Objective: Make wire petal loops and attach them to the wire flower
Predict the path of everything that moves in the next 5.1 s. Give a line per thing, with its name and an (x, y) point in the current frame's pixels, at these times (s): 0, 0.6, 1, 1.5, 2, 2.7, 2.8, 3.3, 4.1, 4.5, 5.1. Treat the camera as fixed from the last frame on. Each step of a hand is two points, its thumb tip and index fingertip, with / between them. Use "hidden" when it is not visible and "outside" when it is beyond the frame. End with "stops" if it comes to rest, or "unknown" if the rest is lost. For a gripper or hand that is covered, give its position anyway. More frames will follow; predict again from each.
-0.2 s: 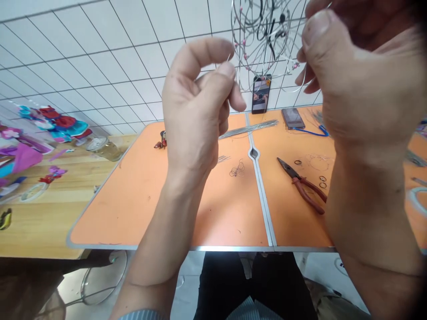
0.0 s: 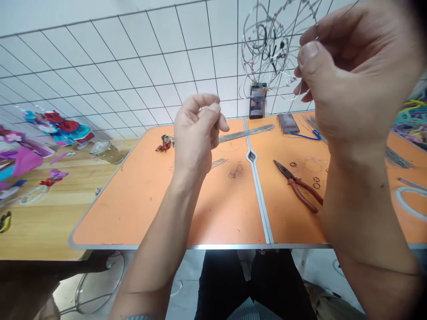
wire flower with pink beads: (275, 46) (279, 142) (275, 141) (278, 140) (278, 140) (278, 140) (278, 140) (278, 140) (278, 140) (276, 141) (271, 136)
short curved wire piece: (215, 105) (226, 149) (229, 161) (235, 176) (237, 173) (234, 165) (235, 163) (236, 165) (231, 170) (229, 172) (231, 175)
left hand: (222, 104)/(219, 104) (228, 149)/(225, 149) (234, 154)/(230, 153) (221, 148)/(217, 148) (228, 147)/(224, 149) (225, 145)/(220, 148) (226, 145)/(221, 148) (230, 146)/(226, 149) (221, 146)/(223, 147) (222, 149)/(225, 149) (235, 153)/(226, 156)
right hand: (306, 54)/(295, 45) (289, 139)/(286, 137) (289, 142)/(284, 135) (255, 157)/(251, 157) (252, 158)/(254, 160) (248, 148)/(253, 149) (249, 149)/(252, 150) (251, 148)/(253, 149) (255, 148)/(255, 149) (284, 141)/(285, 142) (283, 135)/(283, 136)

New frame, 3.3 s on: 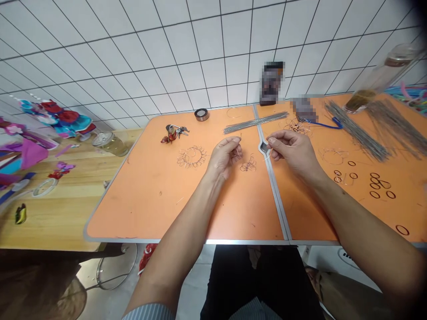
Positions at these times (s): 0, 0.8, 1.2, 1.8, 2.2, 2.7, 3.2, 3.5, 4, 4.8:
wire flower with pink beads: (297, 129) (297, 129) (291, 131) (289, 125) (273, 131) (266, 140) (267, 138) (266, 138) (266, 137) (266, 133)
short curved wire piece: (250, 158) (244, 163) (241, 165) (245, 168) (241, 180) (240, 186) stops
left hand: (243, 136)/(238, 140) (233, 137)/(235, 138) (234, 141)/(237, 140) (249, 145)/(239, 148) (257, 134)/(251, 142) (259, 142)/(252, 145) (260, 140)/(252, 143) (260, 140)/(250, 145) (259, 140)/(249, 149) (258, 144)/(250, 146)
right hand: (267, 139)/(269, 140) (272, 140)/(271, 140) (302, 131)/(303, 132) (304, 123)/(303, 125) (290, 131)/(290, 132) (282, 136)/(282, 137) (279, 132)/(282, 136) (277, 133)/(281, 135) (279, 138)/(280, 134) (277, 140)/(280, 135)

